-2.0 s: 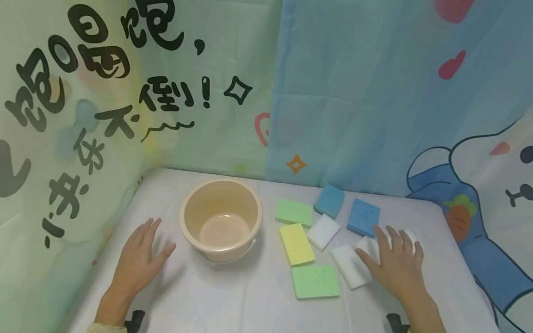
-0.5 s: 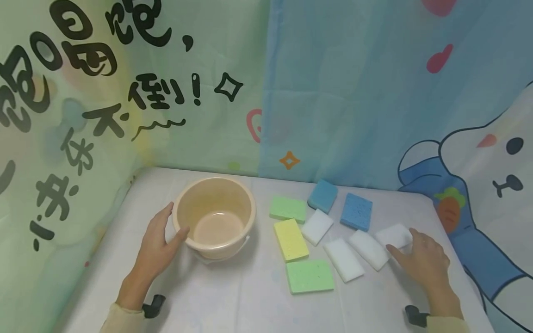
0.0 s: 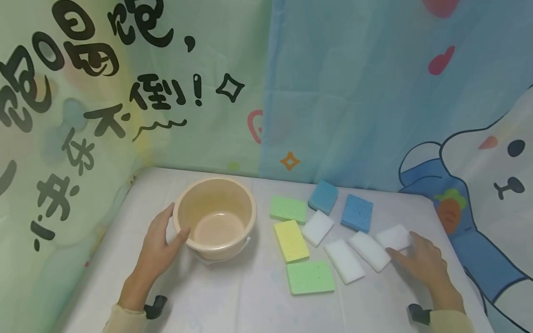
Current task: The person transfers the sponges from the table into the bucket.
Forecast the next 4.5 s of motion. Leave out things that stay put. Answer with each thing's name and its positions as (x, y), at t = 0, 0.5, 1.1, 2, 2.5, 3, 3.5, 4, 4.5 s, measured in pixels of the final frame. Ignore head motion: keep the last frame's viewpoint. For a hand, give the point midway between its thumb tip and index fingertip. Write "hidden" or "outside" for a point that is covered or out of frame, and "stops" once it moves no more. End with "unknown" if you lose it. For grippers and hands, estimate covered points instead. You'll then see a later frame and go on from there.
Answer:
white sponge: (394, 239) (393, 238) (392, 231) (329, 213) (293, 202) (256, 197) (224, 200) (207, 213) (212, 228)
right hand: (409, 236) (408, 237) (408, 231) (349, 212) (316, 203) (281, 196) (251, 199) (233, 210) (229, 204)

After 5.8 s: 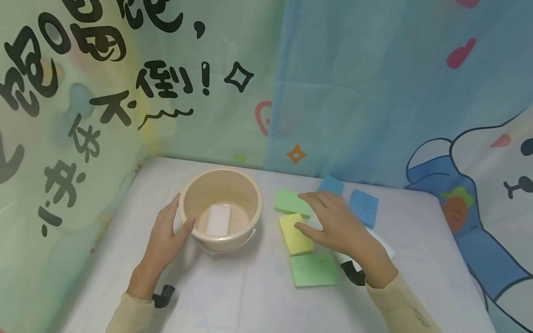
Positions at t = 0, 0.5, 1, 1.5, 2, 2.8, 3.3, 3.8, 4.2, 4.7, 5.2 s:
white sponge: (346, 260) (346, 260) (346, 260) (346, 260) (346, 260) (348, 255) (348, 254) (343, 248) (330, 234) (297, 202) (258, 192)
right hand: (314, 208) (346, 223) (369, 235) (362, 251) (348, 256) (357, 256) (360, 255) (360, 250) (348, 234) (320, 206) (286, 192)

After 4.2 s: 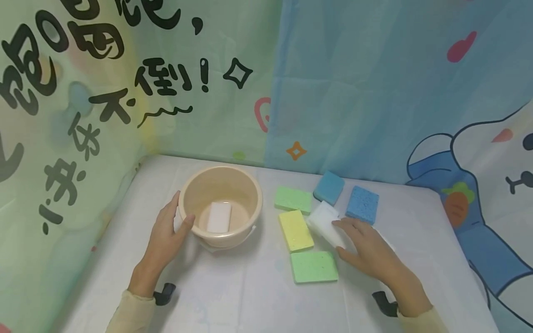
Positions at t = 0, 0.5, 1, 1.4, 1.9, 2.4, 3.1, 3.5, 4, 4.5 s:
white sponge: (329, 230) (296, 198) (258, 189) (222, 200) (224, 221) (232, 219) stops
right hand: (348, 230) (320, 203) (286, 189) (256, 194) (250, 207) (266, 186) (315, 200) (335, 215) (363, 226) (385, 231)

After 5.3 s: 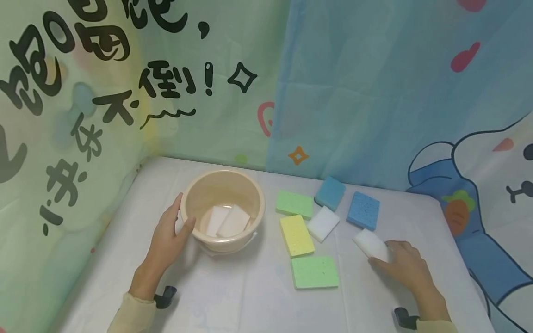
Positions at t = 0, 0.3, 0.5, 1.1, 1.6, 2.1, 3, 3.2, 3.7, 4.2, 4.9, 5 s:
white sponge: (372, 246) (372, 247) (370, 251) (352, 245) (324, 215) (280, 192) (226, 197) (218, 207) (220, 213) stops
right hand: (388, 246) (387, 247) (384, 249) (367, 243) (342, 214) (302, 194) (250, 194) (244, 200) (243, 193) (264, 189) (311, 197) (317, 200)

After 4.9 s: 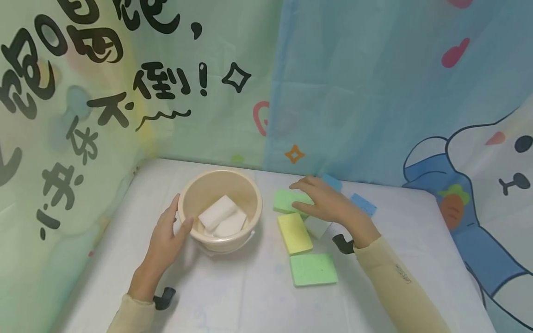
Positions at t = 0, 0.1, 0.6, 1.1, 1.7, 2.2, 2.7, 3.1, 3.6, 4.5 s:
green sponge: (313, 270) (313, 270) (313, 270) (313, 270) (313, 269) (313, 268) (312, 270) (310, 270) (304, 259) (278, 211)
right hand: (307, 195) (313, 197) (331, 225) (331, 252) (329, 263) (327, 261) (326, 261) (325, 261) (320, 251) (297, 209)

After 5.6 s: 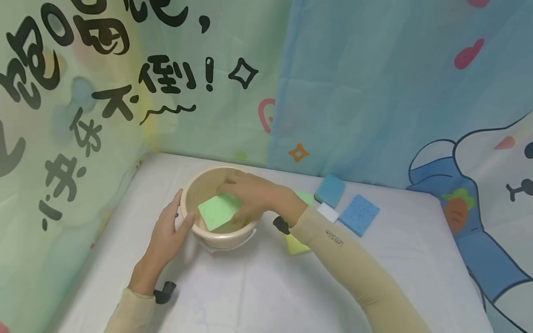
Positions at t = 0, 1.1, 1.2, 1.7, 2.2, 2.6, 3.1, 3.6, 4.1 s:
green sponge: (220, 211) (229, 219) stops
right hand: (246, 205) (249, 204) (252, 201) (288, 196) (326, 197) (352, 203) (346, 218) (342, 221) (342, 220)

